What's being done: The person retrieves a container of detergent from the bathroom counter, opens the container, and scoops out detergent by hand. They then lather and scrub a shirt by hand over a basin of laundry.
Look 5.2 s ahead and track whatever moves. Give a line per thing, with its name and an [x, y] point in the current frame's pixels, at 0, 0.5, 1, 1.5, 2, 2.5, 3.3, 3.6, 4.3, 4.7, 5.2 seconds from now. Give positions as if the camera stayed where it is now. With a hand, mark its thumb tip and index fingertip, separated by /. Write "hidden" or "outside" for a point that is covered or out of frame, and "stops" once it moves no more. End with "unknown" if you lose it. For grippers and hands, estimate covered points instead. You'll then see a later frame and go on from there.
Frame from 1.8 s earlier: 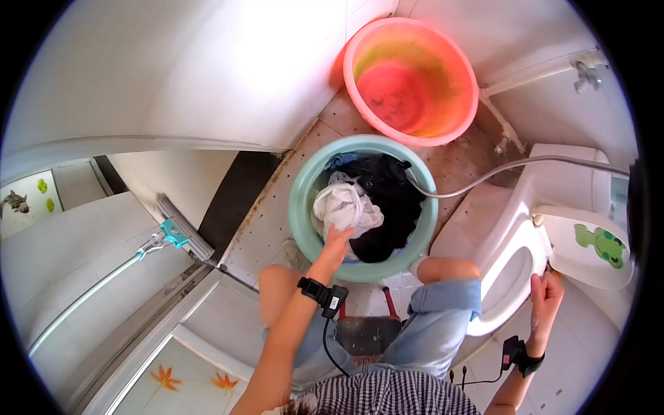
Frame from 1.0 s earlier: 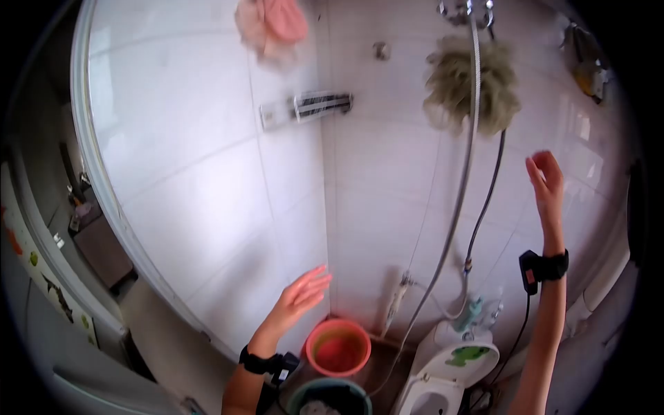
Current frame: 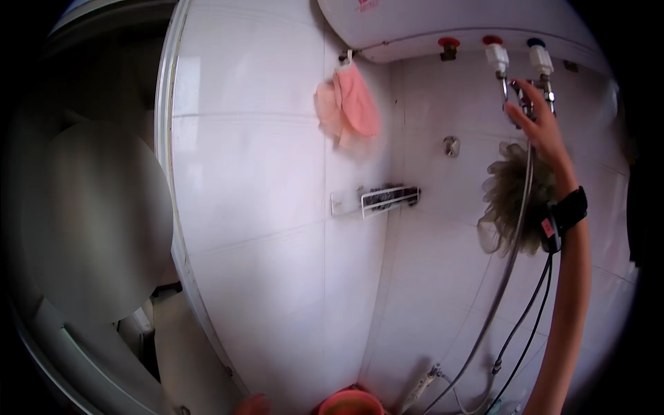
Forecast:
pink detergent container: hidden hidden hidden hidden hidden hidden hidden hidden [236, 328] [224, 332] [218, 346]
black container lid: hidden hidden hidden hidden hidden hidden hidden [270, 328] [236, 324] [219, 330] [214, 343]
left hand: [265, 411]/[267, 396] [192, 349]/[194, 343] [213, 338]/[207, 328] [238, 341]/[239, 320] [228, 349]/[228, 328] [248, 330]/[253, 320] [259, 332]/[266, 325] [268, 330]/[274, 325] [239, 329]/[233, 318] [223, 336]/[216, 324] [216, 349]/[212, 336]
right hand: [510, 104]/[516, 81] [338, 351]/[339, 316] [294, 384]/[302, 367] [279, 388]/[286, 377] [266, 383]/[273, 374] outside outside outside outside outside [374, 406]/[376, 407]

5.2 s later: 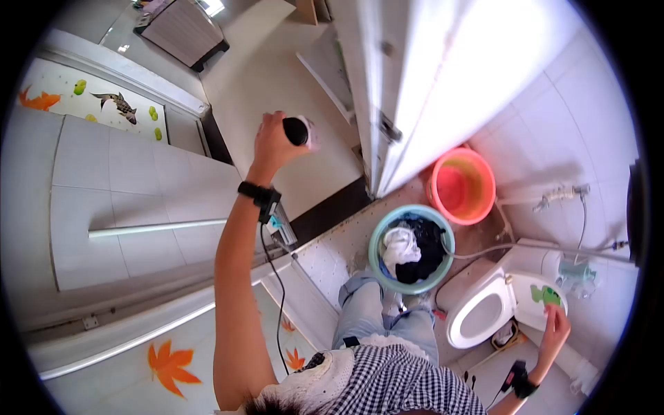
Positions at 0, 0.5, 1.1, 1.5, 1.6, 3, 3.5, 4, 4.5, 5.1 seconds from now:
pink detergent container: [303, 135] [446, 321] [431, 266] [431, 254] [433, 250] [459, 323] [428, 282] [427, 271] [448, 295] [466, 320]
black container lid: [295, 131] [446, 323] [435, 262] [433, 249] [436, 246] [463, 329] [436, 280] [433, 265] [456, 293] [474, 323]
white toilet lid with frog sticker: [537, 301] [537, 301] [537, 301] [537, 301] [537, 301] [537, 301] [547, 285] [541, 293] [498, 314] [483, 310]
left hand: [301, 144]/[285, 118] [434, 336]/[446, 309] [428, 271]/[439, 254] [429, 255]/[438, 242] [432, 253]/[439, 238] [448, 331]/[470, 312] [428, 295]/[434, 271] [428, 281]/[430, 263] [447, 306]/[455, 289] [462, 331]/[476, 312]
right hand: [552, 311]/[549, 308] [447, 335]/[453, 299] [425, 270]/[439, 254] [429, 254]/[438, 242] [431, 251]/[443, 240] [452, 334]/[473, 325] [551, 317]/[558, 321] [551, 326]/[555, 321] [481, 353]/[488, 350] [453, 340]/[461, 334]

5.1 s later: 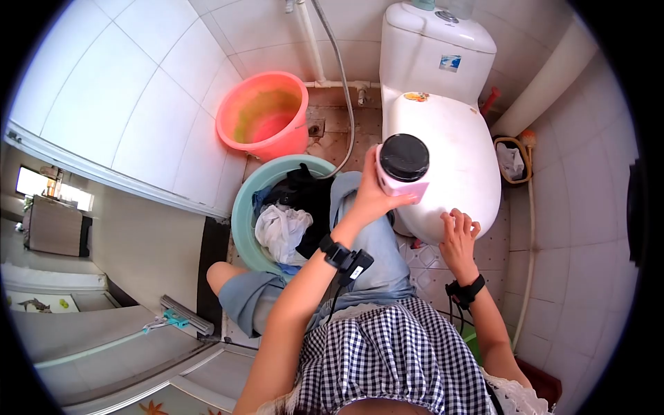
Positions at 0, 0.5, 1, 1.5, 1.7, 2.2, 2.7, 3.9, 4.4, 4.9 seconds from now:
white shirt: [282, 230] [282, 230] [282, 230] [280, 226] [288, 227] [282, 231] [256, 216] [257, 208] [253, 213] [245, 206]
pink detergent container: [403, 181] [449, 155] [441, 155] stops
black container lid: [404, 158] [455, 141] [450, 140] stops
left hand: [416, 198]/[388, 148] [456, 174]/[442, 125] [210, 220]/[184, 200] [284, 232]/[269, 221] [289, 230]/[279, 220] [283, 231]/[278, 226] [229, 202]/[240, 200] [243, 212]/[240, 196] [238, 206]/[236, 196] [227, 209]/[226, 192]
right hand: [451, 238]/[445, 215] [448, 242]/[448, 222] [371, 118]/[360, 113] [285, 229]/[273, 216] [290, 229]/[281, 219] [283, 230]/[284, 221] [250, 205]/[248, 205] [262, 225]/[258, 214] [260, 224]/[262, 217] [257, 197]/[252, 186]

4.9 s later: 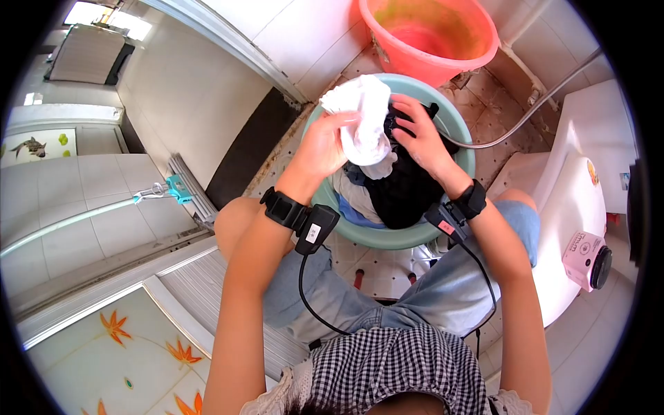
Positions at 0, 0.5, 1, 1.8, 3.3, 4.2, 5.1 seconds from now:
white shirt: [363, 120] [375, 120] [403, 116] [387, 117] [382, 134] [379, 133] [376, 135]
left hand: [354, 121]/[363, 90] [367, 122]/[360, 88] [384, 133]/[377, 105] [359, 96]/[368, 90] [354, 102]/[356, 91] [328, 79]/[339, 90] [351, 121]/[349, 120]
right hand: [394, 123]/[396, 104] [409, 106]/[399, 102] [441, 73]/[433, 72] [444, 84]/[421, 85] [409, 130]/[379, 119] [436, 99]/[429, 96] [434, 97]/[455, 77]

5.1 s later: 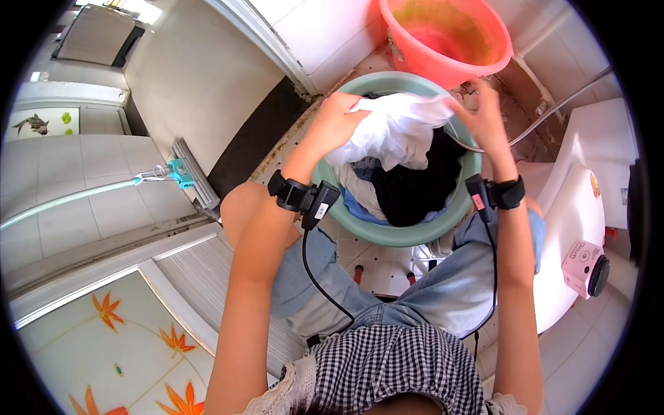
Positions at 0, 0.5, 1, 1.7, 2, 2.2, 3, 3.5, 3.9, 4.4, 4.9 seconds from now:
white shirt: [392, 129] [386, 131] [408, 155] [412, 143] [401, 141] [408, 155] [411, 142] [411, 159] [406, 167] [398, 170] [398, 170]
black container lid: [599, 276] [599, 276] [599, 276] [599, 276] [599, 276] [599, 276] [599, 276] [599, 276] [600, 272] [595, 274] [586, 285]
left hand: [369, 113]/[366, 111] [361, 91]/[369, 93] [401, 124]/[414, 131] [402, 125]/[405, 125] [402, 111]/[403, 121] [407, 128]/[413, 138] [395, 111]/[412, 121] [395, 127]/[400, 134] [405, 149]/[402, 148] [574, 295]/[603, 238] [567, 301]/[590, 266]
right hand: [451, 98]/[472, 80] [419, 111]/[418, 119] [412, 103]/[420, 122] [424, 88]/[443, 120] [418, 98]/[424, 128] [410, 99]/[413, 123] [430, 98]/[435, 114] [617, 267]/[624, 260] [596, 274]/[610, 264] [596, 273]/[610, 267] [583, 292]/[600, 271]

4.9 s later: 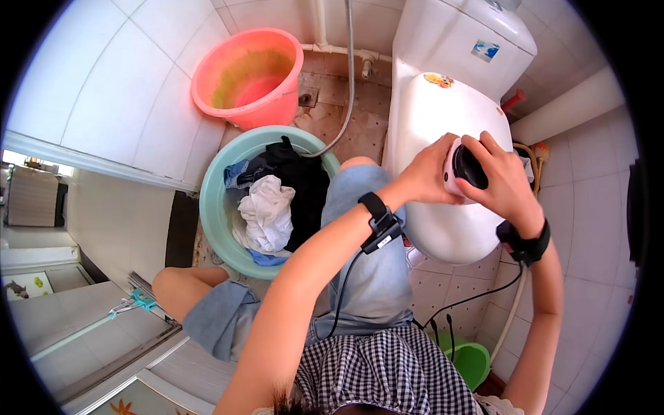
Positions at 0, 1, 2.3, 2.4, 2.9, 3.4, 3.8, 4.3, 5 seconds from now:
pink detergent container: [456, 171] [472, 185] [484, 209] [483, 212] [476, 209] [476, 209] [477, 205] [470, 201] [467, 216]
black container lid: [471, 167] [490, 188] [508, 211] [507, 215] [499, 215] [500, 213] [502, 211] [518, 197] [494, 195]
left hand: [465, 200]/[462, 148] [473, 212]/[477, 160] [472, 225]/[489, 185] [472, 227]/[490, 187] [469, 226]/[487, 184] [469, 225]/[484, 182] [470, 226]/[484, 181] [462, 229]/[479, 178] [468, 233]/[478, 189]
right hand: [466, 177]/[469, 140] [495, 211]/[488, 173] [498, 220]/[511, 187] [497, 226]/[509, 190] [501, 234]/[499, 213] [500, 236]/[510, 193] [500, 235]/[505, 194] [511, 212]/[538, 187] [491, 217]/[517, 190]

